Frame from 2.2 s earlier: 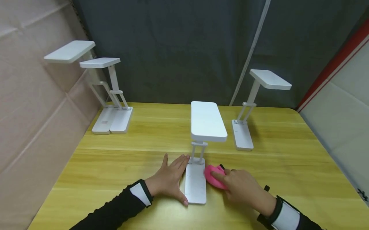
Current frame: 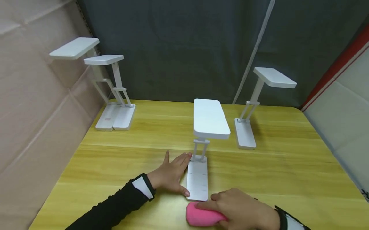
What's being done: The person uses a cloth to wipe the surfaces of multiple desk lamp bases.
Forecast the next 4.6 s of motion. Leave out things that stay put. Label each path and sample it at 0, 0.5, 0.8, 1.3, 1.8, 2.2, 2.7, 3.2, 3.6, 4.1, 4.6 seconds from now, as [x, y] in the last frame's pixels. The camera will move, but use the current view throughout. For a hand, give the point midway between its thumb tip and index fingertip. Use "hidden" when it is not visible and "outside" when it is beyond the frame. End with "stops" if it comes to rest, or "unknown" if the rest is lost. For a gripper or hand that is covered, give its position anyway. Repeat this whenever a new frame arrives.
pink cloth: [202, 216] [199, 213] [208, 213] [199, 219] [206, 210] [220, 207] [205, 209] [227, 200] [208, 167] [209, 188] [206, 171]
right hand: [207, 217] [206, 214] [215, 214] [207, 223] [218, 215] [231, 215] [216, 213] [234, 203] [214, 171] [213, 195] [212, 176]

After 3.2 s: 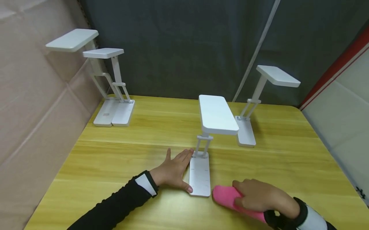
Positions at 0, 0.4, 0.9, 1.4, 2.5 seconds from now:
pink cloth: [228, 198] [210, 165] [210, 186] [208, 170] [211, 207]
right hand: [236, 201] [215, 169] [215, 193] [214, 175] [215, 208]

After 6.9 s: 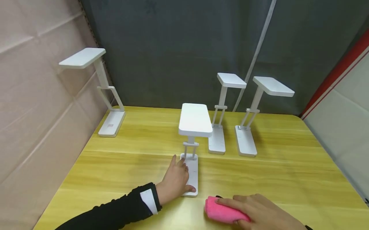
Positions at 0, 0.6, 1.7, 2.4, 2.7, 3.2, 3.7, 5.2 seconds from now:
pink cloth: [223, 211] [219, 179] [205, 199] [194, 170] [196, 179] [201, 192] [206, 199] [210, 201]
white folding desk lamp: [191, 144] [198, 146] stops
left hand: [191, 183] [192, 174] [191, 173] [192, 177] [192, 176] unknown
right hand: [226, 215] [224, 182] [211, 204] [200, 176] [203, 185] [205, 198] [209, 203] [213, 202]

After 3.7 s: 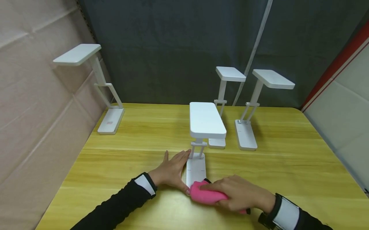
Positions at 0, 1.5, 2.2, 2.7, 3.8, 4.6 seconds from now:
pink cloth: [206, 194] [211, 196] [213, 157] [217, 178] [203, 176] [203, 167]
right hand: [210, 198] [214, 198] [218, 160] [221, 183] [209, 179] [208, 168]

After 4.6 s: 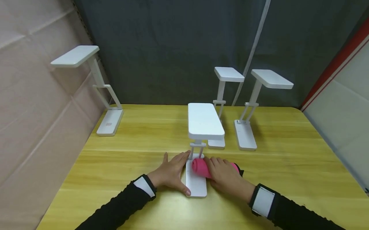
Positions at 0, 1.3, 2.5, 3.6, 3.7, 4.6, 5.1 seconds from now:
pink cloth: [202, 168] [212, 179] [212, 169] [191, 206] [196, 206] [201, 168] [203, 193]
right hand: [208, 169] [218, 183] [218, 174] [198, 209] [203, 209] [206, 170] [210, 195]

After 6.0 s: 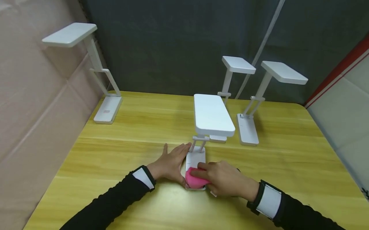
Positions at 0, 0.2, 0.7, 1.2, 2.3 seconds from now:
pink cloth: [196, 179] [200, 186] [204, 161] [205, 175] [222, 179]
white folding desk lamp: [201, 139] [201, 139] [201, 139] [201, 139] [196, 123]
left hand: [192, 166] [192, 166] [192, 166] [192, 166] [189, 150]
right hand: [201, 179] [203, 185] [209, 163] [209, 175] [224, 178]

